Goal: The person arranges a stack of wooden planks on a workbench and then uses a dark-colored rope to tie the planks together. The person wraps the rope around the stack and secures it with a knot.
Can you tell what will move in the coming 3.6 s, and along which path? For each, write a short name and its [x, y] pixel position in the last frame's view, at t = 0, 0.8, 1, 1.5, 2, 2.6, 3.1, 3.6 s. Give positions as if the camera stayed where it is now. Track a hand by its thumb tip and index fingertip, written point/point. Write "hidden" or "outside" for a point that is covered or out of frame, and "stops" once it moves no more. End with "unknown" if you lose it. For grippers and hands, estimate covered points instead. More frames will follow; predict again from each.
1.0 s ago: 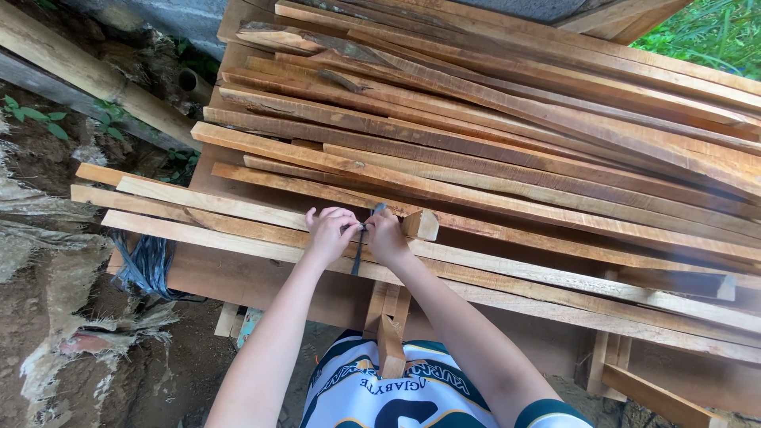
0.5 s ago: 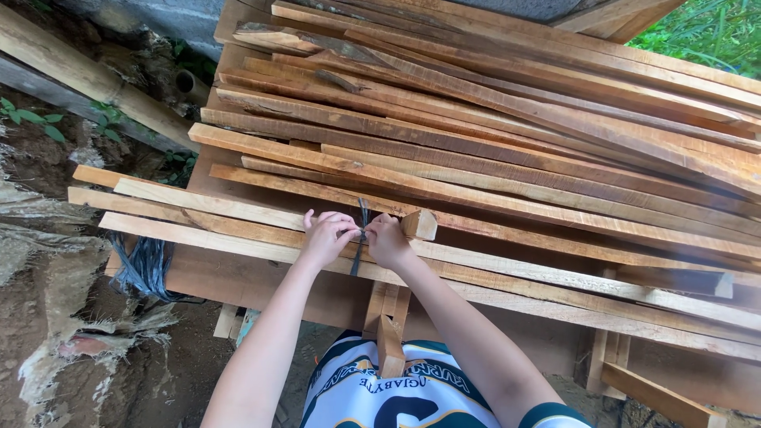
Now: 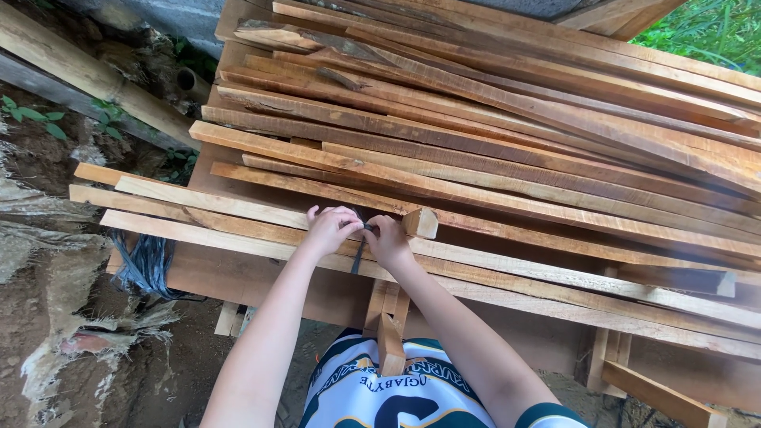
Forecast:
left hand: [360, 226]/[360, 224] [344, 213]/[347, 215] [347, 210]/[347, 211] [363, 214]/[359, 213] [369, 221]/[365, 220] [368, 217]/[366, 216] [344, 269]/[351, 215] [347, 272]/[349, 214]
right hand: [364, 233]/[368, 229] [369, 244]/[375, 250] [367, 242]/[372, 238] [367, 201]/[363, 212] [371, 192]/[365, 202] [368, 184]/[361, 194] [365, 277]/[374, 220] [367, 271]/[375, 219]

